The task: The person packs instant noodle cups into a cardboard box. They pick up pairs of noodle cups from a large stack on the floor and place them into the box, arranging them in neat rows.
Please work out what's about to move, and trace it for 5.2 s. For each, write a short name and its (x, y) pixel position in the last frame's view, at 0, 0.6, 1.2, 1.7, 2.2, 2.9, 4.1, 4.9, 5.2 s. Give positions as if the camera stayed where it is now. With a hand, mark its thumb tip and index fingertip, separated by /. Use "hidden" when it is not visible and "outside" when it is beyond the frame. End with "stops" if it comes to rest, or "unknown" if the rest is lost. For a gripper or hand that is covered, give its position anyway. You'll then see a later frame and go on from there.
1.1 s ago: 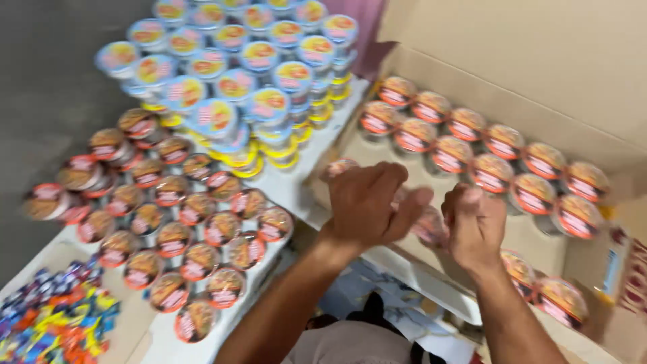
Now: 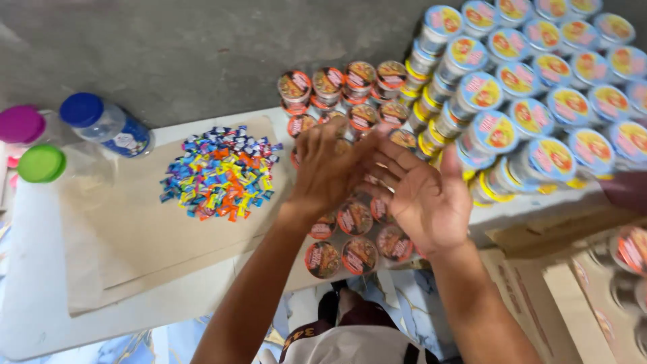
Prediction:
orange and black noodle cup: (294, 86) (294, 86) (275, 85) (277, 83) (308, 132) (437, 222) (606, 272) (582, 278) (573, 279)
orange and black noodle cup: (328, 83) (328, 83) (306, 82) (309, 85) (355, 116) (514, 248) outside (646, 346) (614, 344)
left hand: (365, 164)/(378, 134) (270, 120)/(262, 89) (281, 103)/(253, 67) (284, 94)/(254, 56) (326, 137)/(299, 101) (470, 260)/(459, 187) (601, 267)/outside (609, 300)/(637, 262) (583, 287)/(642, 270)
right hand: (465, 145)/(376, 137) (346, 92)/(350, 79) (305, 98)/(312, 63) (306, 96)/(313, 71) (339, 128)/(361, 85) (542, 283)/(576, 224) outside (641, 333)/outside (622, 335)/outside

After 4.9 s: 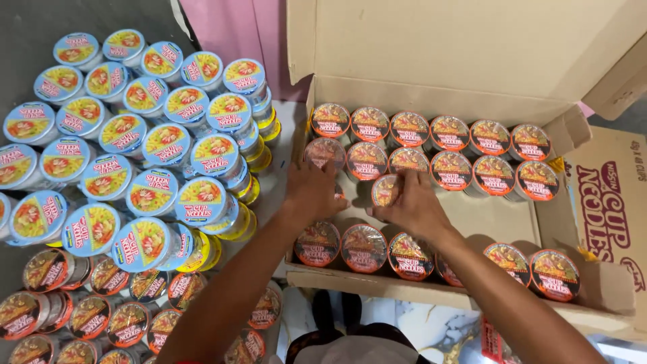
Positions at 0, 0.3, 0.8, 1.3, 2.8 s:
orange and black noodle cup: (389, 193) (386, 202) (385, 201) (385, 203) (372, 203)
left hand: (346, 206)/(327, 166) (332, 216)/(334, 164) (335, 211)/(321, 171) (333, 215)/(318, 174) (333, 217)/(318, 174)
right hand: (371, 213)/(400, 172) (375, 211)/(404, 180) (379, 207)/(403, 176) (379, 210)/(400, 178) (384, 231)/(383, 185)

